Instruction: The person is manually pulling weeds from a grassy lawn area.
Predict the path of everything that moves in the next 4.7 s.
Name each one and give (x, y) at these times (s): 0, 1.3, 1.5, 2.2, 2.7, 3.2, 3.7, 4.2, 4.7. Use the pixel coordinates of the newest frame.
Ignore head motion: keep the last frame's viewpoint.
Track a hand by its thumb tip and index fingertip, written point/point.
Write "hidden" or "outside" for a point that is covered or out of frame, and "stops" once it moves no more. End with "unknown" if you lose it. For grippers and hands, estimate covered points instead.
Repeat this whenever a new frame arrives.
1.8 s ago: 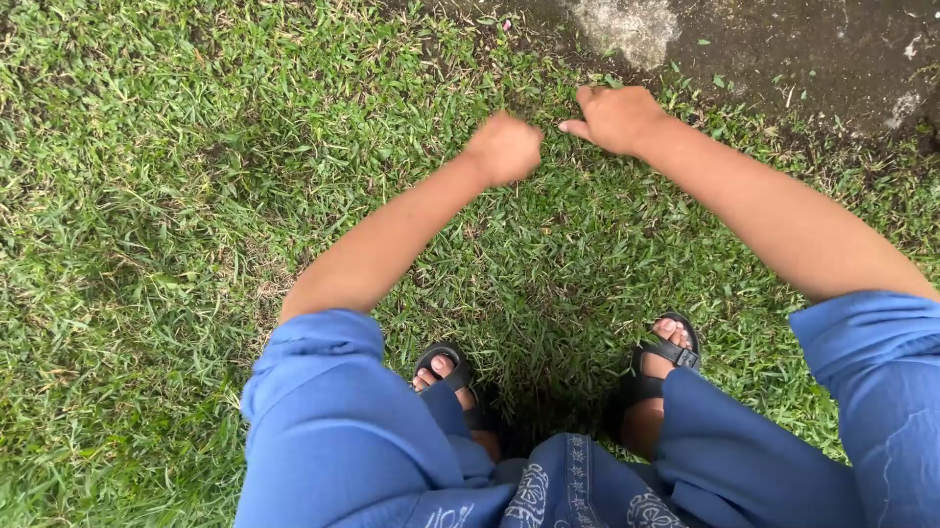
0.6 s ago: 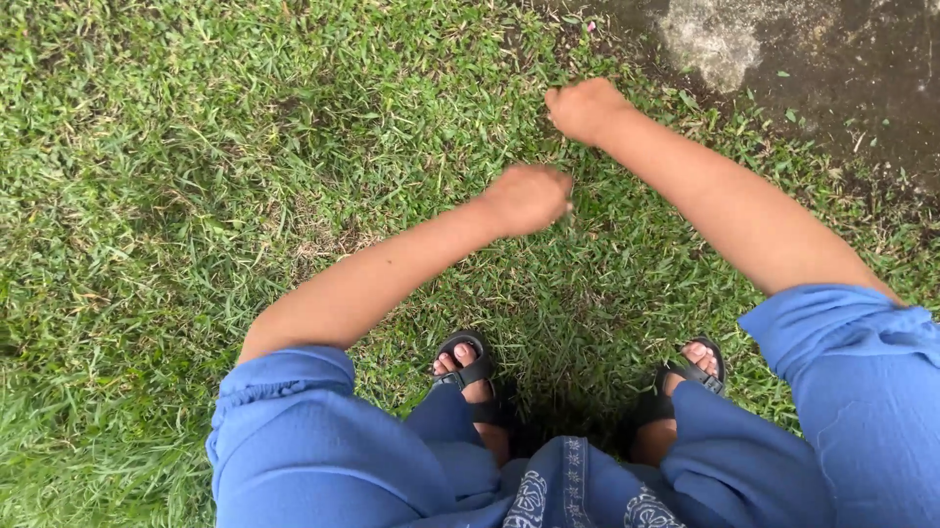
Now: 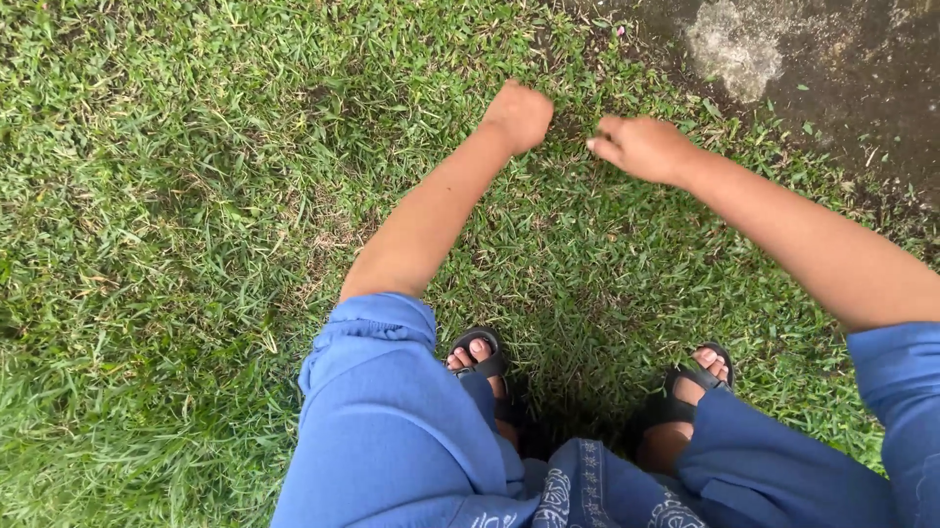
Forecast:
left hand: (525, 118)/(532, 140) (526, 245)/(511, 244) (466, 147)/(451, 148) (546, 254)/(540, 262) (480, 130)/(436, 102) (493, 197)/(481, 212) (477, 111)/(458, 97) (523, 160)/(516, 168) (459, 96)/(453, 82)
right hand: (592, 146)/(608, 157) (498, 163)/(527, 126) (512, 148)/(527, 138) (518, 148)/(533, 120) (520, 231)/(540, 243) (478, 113)/(498, 88) (508, 221)/(526, 222) (541, 122)/(550, 123) (488, 88)/(498, 84)

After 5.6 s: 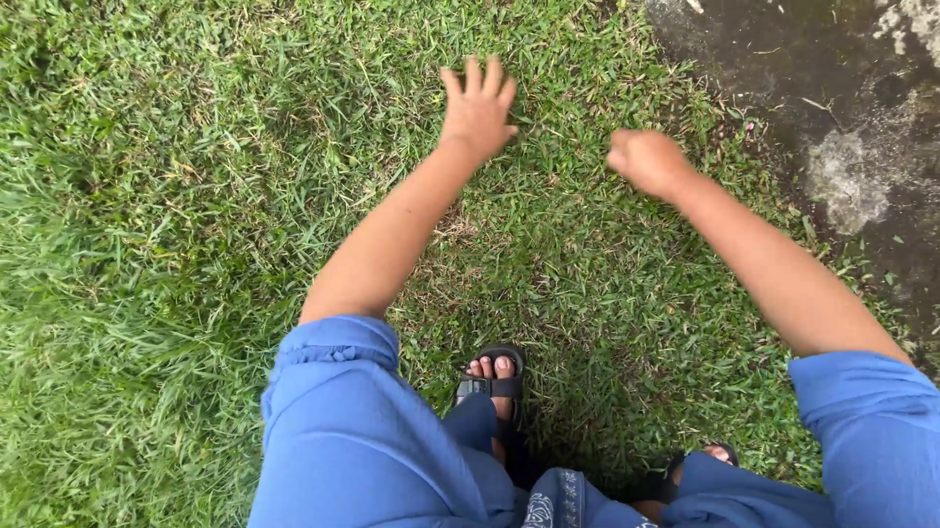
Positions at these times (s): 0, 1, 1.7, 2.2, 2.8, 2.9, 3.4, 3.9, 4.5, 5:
left hand: (523, 129)/(512, 72) (570, 145)/(529, 119) (527, 148)/(515, 140) (568, 171)/(553, 181) (558, 112)/(529, 90) (574, 130)/(543, 93) (540, 207)/(538, 213) (547, 113)/(537, 106) (546, 152)/(523, 167) (521, 191)/(510, 201)
right hand: (614, 155)/(621, 169) (523, 302)/(542, 303) (572, 151)/(584, 154) (608, 205)/(620, 203) (564, 171)/(572, 188) (558, 215)/(569, 230) (551, 124)/(580, 109) (562, 184)/(574, 201) (558, 80)/(567, 86) (540, 102)/(549, 88)

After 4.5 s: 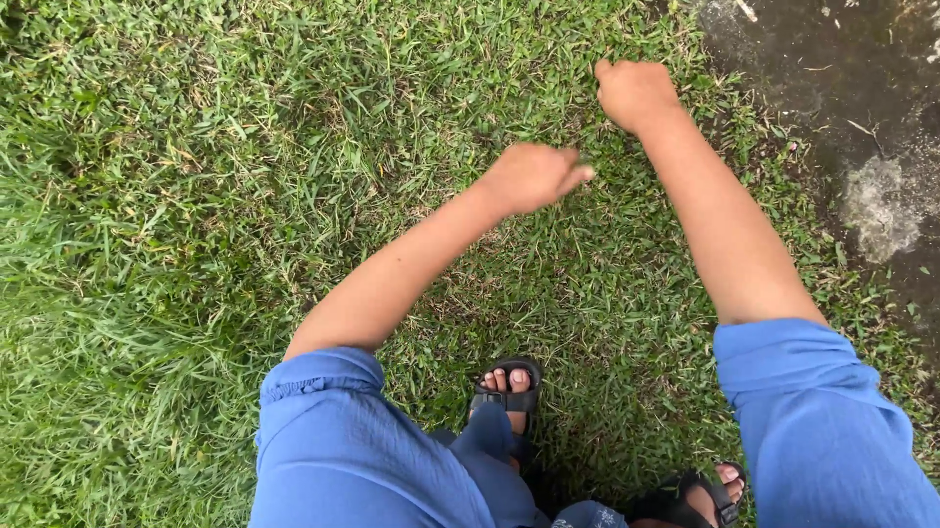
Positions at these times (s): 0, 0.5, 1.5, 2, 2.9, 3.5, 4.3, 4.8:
left hand: (596, 171)/(566, 182) (557, 205)/(545, 216) (535, 173)/(558, 181) (545, 118)/(504, 89) (533, 127)/(504, 99) (510, 320)/(507, 308) (499, 186)/(481, 193) (471, 241)/(454, 229)
right hand: (603, 87)/(612, 95) (591, 115)/(601, 99) (557, 105)/(585, 92) (545, 168)/(554, 185) (560, 183)/(574, 201) (501, 184)/(532, 156) (541, 229)/(555, 239) (500, 211)/(514, 201)

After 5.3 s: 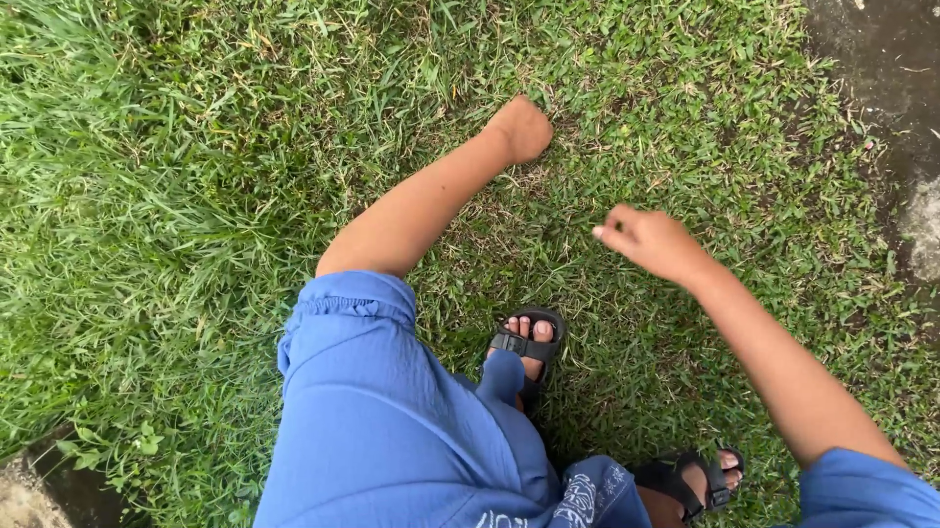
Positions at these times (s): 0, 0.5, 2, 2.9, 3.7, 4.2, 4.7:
left hand: (534, 145)/(525, 137) (617, 226)/(586, 219) (676, 188)/(655, 183) (716, 181)/(699, 189) (709, 234)/(675, 192) (643, 345)/(635, 350) (716, 235)/(678, 202)
right hand: (602, 236)/(606, 232) (663, 179)/(671, 193) (719, 253)/(720, 249) (710, 302)/(709, 310) (684, 305)/(689, 321) (720, 238)/(740, 204) (779, 323)/(785, 347)

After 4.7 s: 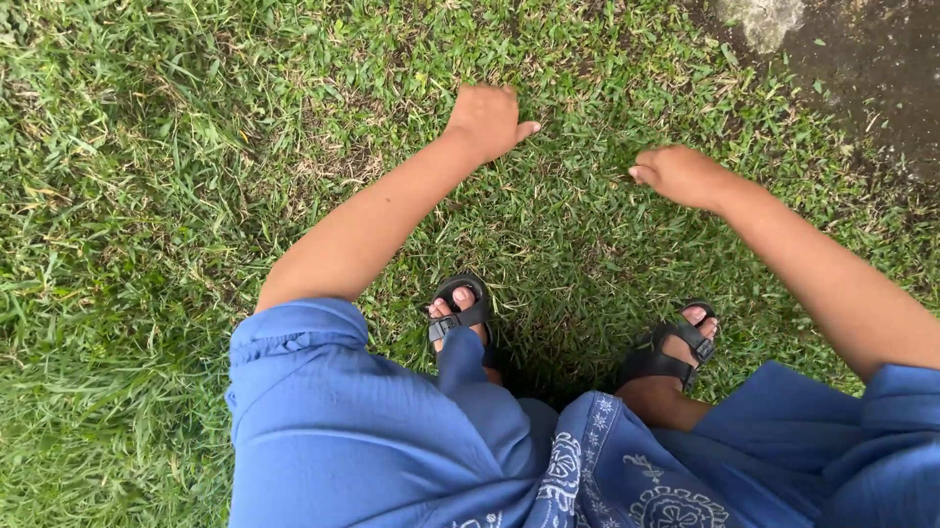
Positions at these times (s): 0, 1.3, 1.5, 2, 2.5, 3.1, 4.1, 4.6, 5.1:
left hand: (539, 127)/(493, 115) (538, 109)/(550, 119) (569, 248)/(597, 238) (571, 103)/(567, 62) (546, 208)/(570, 200) (484, 35)/(471, 47) (440, 45)/(447, 61) (486, 118)/(477, 117) (448, 117)/(432, 133)
right hand: (634, 175)/(650, 193) (607, 128)/(618, 140) (570, 124)/(595, 123) (616, 190)/(626, 204) (582, 119)/(602, 98) (541, 137)/(552, 139) (529, 45)/(541, 32) (510, 97)/(524, 102) (540, 178)/(552, 176)

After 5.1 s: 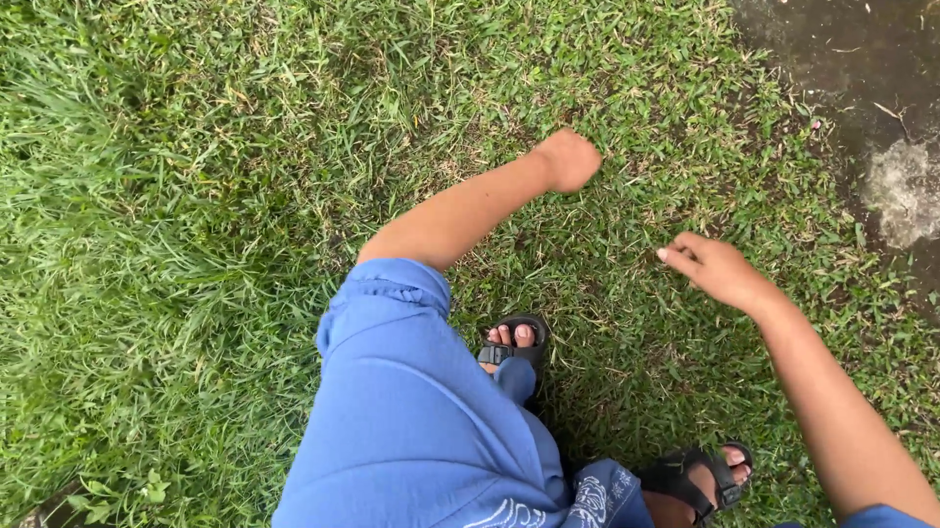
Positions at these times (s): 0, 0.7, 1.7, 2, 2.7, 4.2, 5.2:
left hand: (584, 171)/(564, 178) (611, 189)/(577, 191) (610, 213)/(600, 210) (617, 257)/(603, 263) (675, 296)/(644, 257) (698, 302)/(691, 284) (730, 274)/(711, 259)
right hand: (662, 256)/(668, 260) (657, 217)/(658, 211) (629, 305)/(639, 324) (682, 297)/(701, 295) (643, 389)/(655, 390) (710, 335)/(719, 352) (735, 314)/(735, 326)

